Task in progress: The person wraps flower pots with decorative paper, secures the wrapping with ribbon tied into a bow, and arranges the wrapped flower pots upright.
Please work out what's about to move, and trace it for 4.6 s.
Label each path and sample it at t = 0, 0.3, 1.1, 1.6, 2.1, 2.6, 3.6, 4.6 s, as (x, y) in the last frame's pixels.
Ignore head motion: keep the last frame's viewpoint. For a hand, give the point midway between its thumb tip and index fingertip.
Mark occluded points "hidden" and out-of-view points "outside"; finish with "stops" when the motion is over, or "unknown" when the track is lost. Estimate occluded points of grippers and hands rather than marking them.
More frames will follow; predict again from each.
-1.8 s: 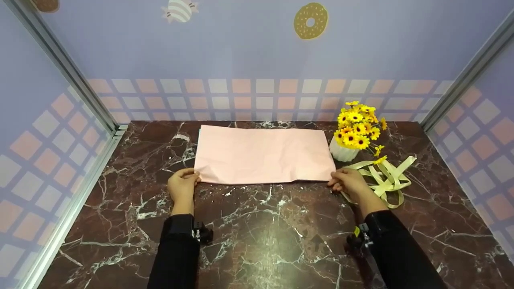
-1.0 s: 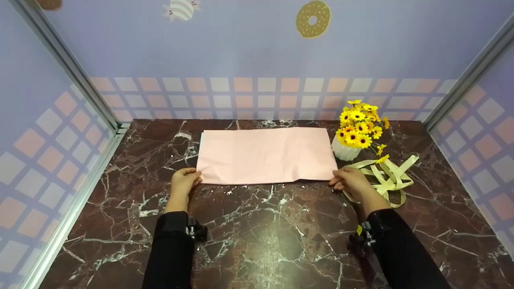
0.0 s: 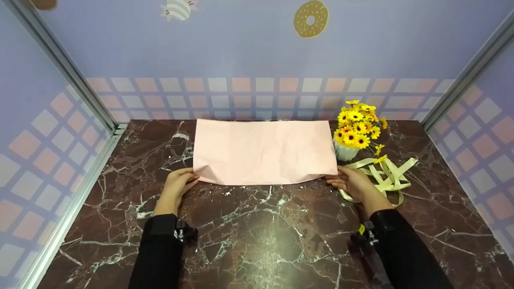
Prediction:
pink and blue wrapping paper: (264, 153) (264, 149) (260, 142) (264, 174) stops
left hand: (192, 168) (189, 162) (182, 158) (189, 168) (199, 172) (207, 179) unknown
right hand: (332, 164) (330, 165) (327, 164) (329, 171) (329, 169) (322, 170) (309, 188) (333, 160)

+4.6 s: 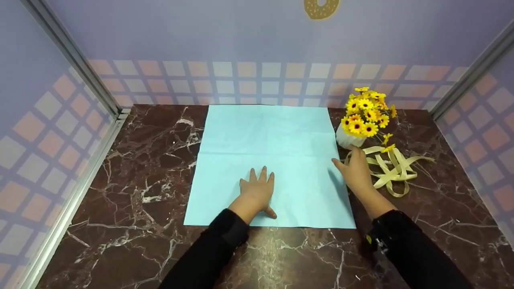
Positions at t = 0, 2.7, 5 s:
white pot of yellow flowers: (361, 120) (356, 119) (340, 136)
right hand: (339, 149) (351, 115) (331, 129)

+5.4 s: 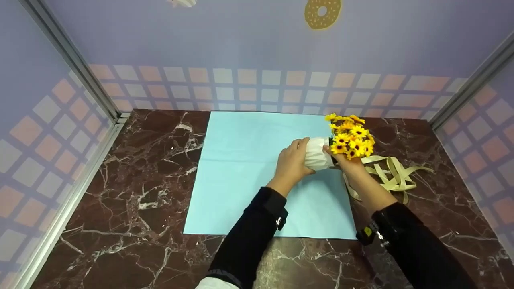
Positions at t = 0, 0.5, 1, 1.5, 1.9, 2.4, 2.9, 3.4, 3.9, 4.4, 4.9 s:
white pot of yellow flowers: (337, 146) (339, 149) (339, 152) (337, 155) (333, 156) (330, 157) (328, 157) stops
left hand: (309, 151) (311, 152) (310, 152) (307, 151) (303, 151) (303, 151) (303, 153) (302, 152) (279, 142) (227, 156) (195, 167)
right hand: (326, 140) (329, 156) (338, 166) (344, 171) (347, 170) (351, 146) (308, 152) (306, 151) (303, 150) stops

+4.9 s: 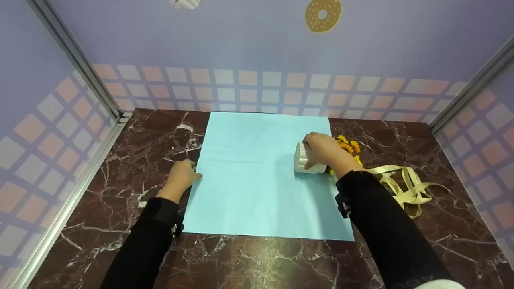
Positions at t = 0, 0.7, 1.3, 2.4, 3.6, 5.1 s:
white pot of yellow flowers: (324, 159) (323, 160) (324, 158) (336, 160) stops
left hand: (195, 166) (196, 172) (195, 163) (204, 146) (242, 143) (249, 148)
right hand: (301, 152) (302, 153) (301, 152) (258, 166) (254, 149) (255, 118)

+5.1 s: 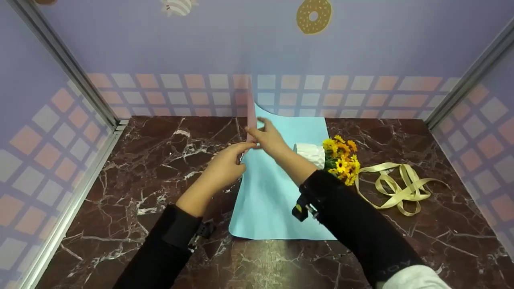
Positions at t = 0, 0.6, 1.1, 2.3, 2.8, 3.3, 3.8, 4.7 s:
pink and blue wrapping paper: (271, 173) (274, 164) (281, 162) (296, 165) stops
left hand: (245, 151) (250, 211) (274, 223) (312, 233) (313, 230) (314, 230) (314, 216) (267, 196)
right hand: (250, 121) (277, 120) (293, 126) (311, 136) (310, 135) (303, 147) (296, 153) (297, 156)

